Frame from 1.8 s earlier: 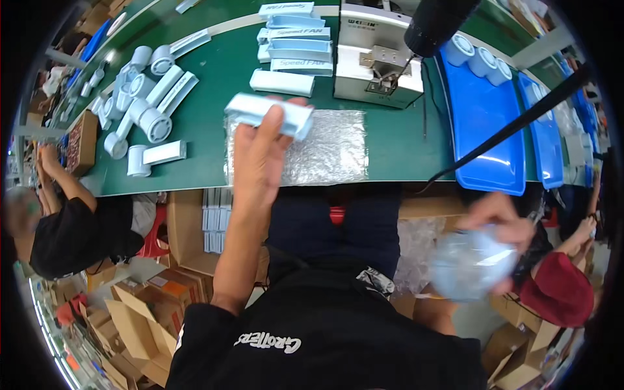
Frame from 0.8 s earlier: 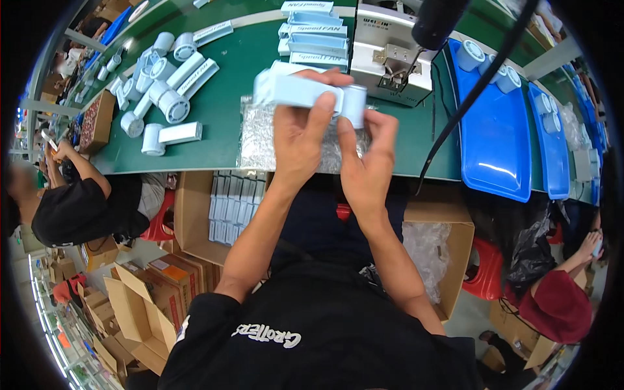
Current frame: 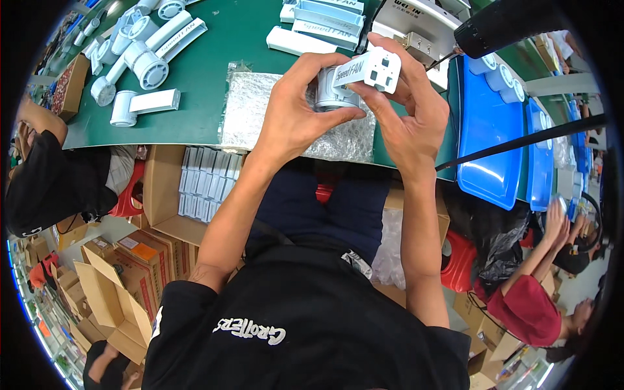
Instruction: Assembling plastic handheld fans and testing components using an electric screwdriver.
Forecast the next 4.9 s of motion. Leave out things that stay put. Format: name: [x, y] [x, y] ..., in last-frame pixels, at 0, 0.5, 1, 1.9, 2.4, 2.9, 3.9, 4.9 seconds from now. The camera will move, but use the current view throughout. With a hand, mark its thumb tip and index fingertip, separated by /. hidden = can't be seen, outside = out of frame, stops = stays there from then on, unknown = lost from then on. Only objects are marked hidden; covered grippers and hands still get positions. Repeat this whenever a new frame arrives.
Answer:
light blue fan handle shell: [366, 71] [358, 73] [359, 78] [372, 70] [349, 72] [370, 73] [382, 71] [370, 68]
light blue cylindrical fan head: [334, 90] [337, 91] [338, 92] [349, 92] [352, 100] [358, 103] stops
black electric screwdriver: [499, 23] [499, 23] [499, 23] [499, 23] [580, 122] [518, 20] [532, 52] [543, 36]
left hand: [360, 116]/[345, 62] [363, 118]/[347, 66] [364, 117]/[353, 67] [374, 118]/[365, 70] [368, 122]/[357, 77] [378, 127]/[367, 79] [382, 125]/[368, 75] [381, 122]/[366, 76]
right hand: [356, 85]/[374, 40] [351, 90]/[353, 39] [353, 94]/[356, 50] [504, 125]/[526, 84] unknown

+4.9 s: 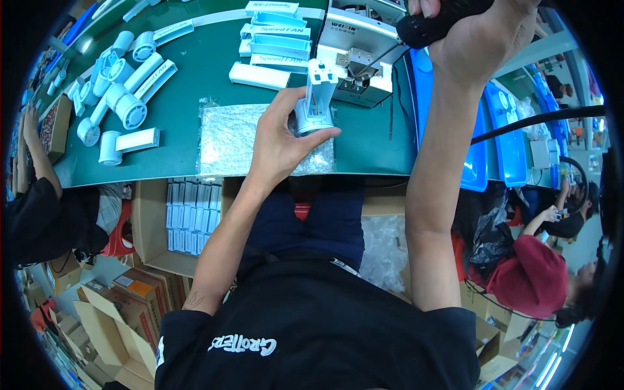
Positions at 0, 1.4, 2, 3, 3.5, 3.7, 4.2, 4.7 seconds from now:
light blue fan handle shell: [320, 88] [330, 88] [329, 88] [330, 90] [334, 95] [349, 81] [297, 91] [330, 85]
light blue cylindrical fan head: [314, 117] [315, 119] [315, 118] [314, 120] [315, 122] [327, 120] [305, 119] [314, 119]
black electric screwdriver: [444, 15] [424, 21] [437, 23] [418, 18] [422, 27] [529, 46] [466, 17] [437, 13]
left hand: [337, 134]/[317, 95] [337, 134]/[319, 93] [327, 121]/[322, 96] [333, 128]/[325, 99] [334, 137]/[324, 95] [336, 140]/[327, 94] [318, 129]/[302, 96] [324, 133]/[314, 91]

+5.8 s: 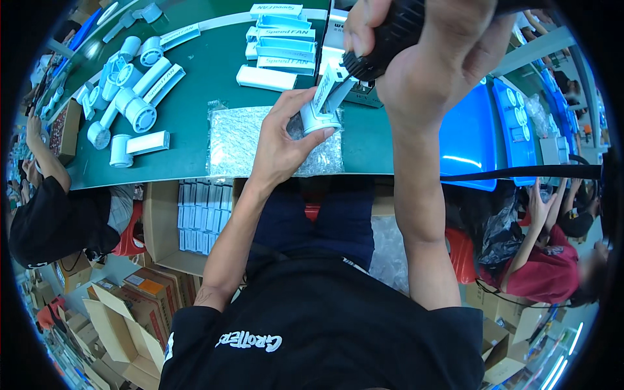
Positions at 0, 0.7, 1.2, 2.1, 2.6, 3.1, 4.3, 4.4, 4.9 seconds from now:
light blue fan handle shell: [331, 87] [210, 9] [189, 2] outside stops
light blue cylindrical fan head: [320, 118] [231, 56] [208, 3] outside stops
black electric screwdriver: [400, 31] [503, 52] [451, 6] stops
light blue fan handle shell: [266, 79] [266, 79] [266, 79] [266, 79] [266, 79] [264, 87] [306, 90] [314, 95] [340, 107]
light blue cylindrical fan head: [443, 63] [443, 63] [443, 63] [453, 71] [327, 196] [322, 142] [316, 136] stops
left hand: [330, 134]/[318, 90] [232, 42]/[231, 31] outside/[211, 9] unknown
right hand: outside [450, 90]/[447, 61] [431, 253]/[412, 223] [462, 82]/[471, 62] [338, 218]/[333, 177] [314, 160]/[331, 124] [312, 156]/[335, 117] [325, 157]/[342, 119] [332, 126]/[336, 95]

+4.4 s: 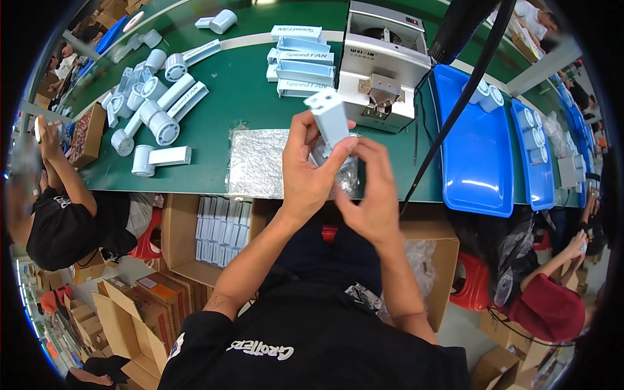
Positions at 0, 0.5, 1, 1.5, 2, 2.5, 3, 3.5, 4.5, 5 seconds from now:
black electric screwdriver: [458, 27] [458, 27] [458, 27] [458, 27] [500, 41] [454, 29] [431, 25] [488, 60] [423, 53] [513, 36]
light blue fan handle shell: [331, 119] [356, 131] [353, 141] [358, 140] [342, 133] [340, 121] [341, 118] [346, 115] [353, 118] [343, 118]
light blue cylindrical fan head: [333, 161] [330, 158] [327, 157] [324, 157] [341, 158] [340, 147] [336, 147] [334, 148] [337, 147] [339, 147]
left hand: [355, 142]/[331, 112] [350, 164]/[336, 127] [353, 171]/[341, 127] [358, 170]/[345, 132] [354, 167]/[339, 132] [353, 162]/[338, 124] stops
right hand: [342, 181]/[358, 144] [348, 151]/[352, 120] [354, 153]/[347, 123] [378, 157]/[378, 112] [510, 21]/[494, 0] outside outside unknown

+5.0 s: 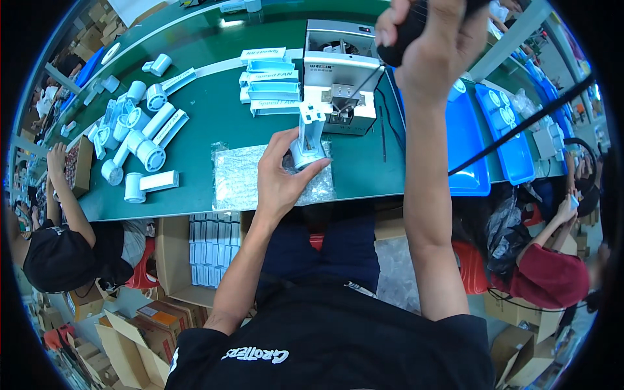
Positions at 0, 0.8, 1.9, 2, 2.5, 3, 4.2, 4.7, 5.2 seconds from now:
black electric screwdriver: [417, 25] [412, 59] [333, 82] [323, 81] [424, 58] [367, 55] [327, 94] [381, 30] outside
light blue fan handle shell: [311, 128] [313, 125] [312, 127] [308, 128] [309, 125] [306, 125] [309, 124] [312, 118] [190, 80]
light blue cylindrical fan head: [308, 153] [311, 153] [309, 155] [308, 154] [309, 153] [307, 152] [308, 152] [309, 148] [242, 111]
left hand: [327, 166]/[307, 133] [327, 165]/[308, 130] [327, 166]/[309, 132] [327, 166]/[310, 133] [325, 163]/[306, 133] [324, 163]/[307, 131] [329, 163]/[308, 129] [328, 160]/[304, 126] [228, 97]/[229, 85]
right hand: outside [509, 35]/outside [350, 11]/outside [332, 17]/outside outside outside [349, 27]/outside [360, 48]/[364, 15] [376, 156]/[368, 163]

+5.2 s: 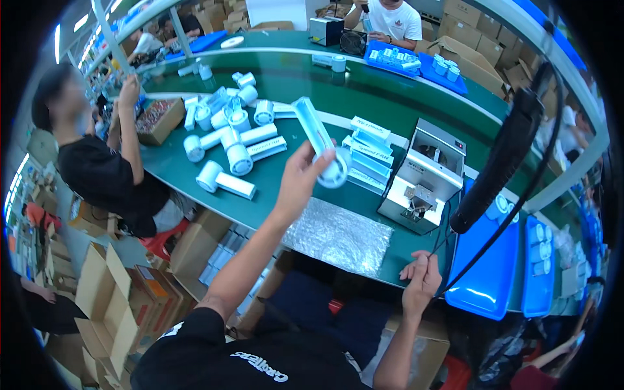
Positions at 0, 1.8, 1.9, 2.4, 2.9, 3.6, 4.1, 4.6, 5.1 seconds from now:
light blue fan handle shell: [312, 125] [311, 92] [311, 92] [311, 92] [311, 92] hidden hidden hidden hidden
light blue cylindrical fan head: [332, 169] [329, 99] [329, 99] [329, 99] [329, 99] hidden hidden hidden hidden
light blue cylindrical fan head: [495, 206] [494, 207] [493, 208] [480, 331] [401, 274] [374, 243] [367, 251] [367, 246] [365, 245]
light blue fan handle shell: [370, 166] [356, 163] [353, 165] [330, 178] [344, 219] [366, 208] [385, 202] [398, 231] [394, 248]
light blue fan handle shell: [367, 180] [360, 183] [356, 187] [348, 207] stops
left hand: [330, 153]/[333, 143] [351, 176]/[351, 168] [347, 177]/[345, 170] [314, 191]/[319, 170] [332, 228]/[349, 212] [343, 198]/[376, 200] [363, 228]/[383, 227] [373, 265]/[375, 222] [373, 267]/[379, 227]
right hand: [422, 254]/[412, 257] [492, 216]/[507, 200] [492, 217]/[506, 199] [504, 333]/[501, 324] [389, 322]/[419, 248] [377, 258]/[381, 227] [365, 260]/[387, 241] [381, 240]/[390, 220] [381, 258]/[385, 233]

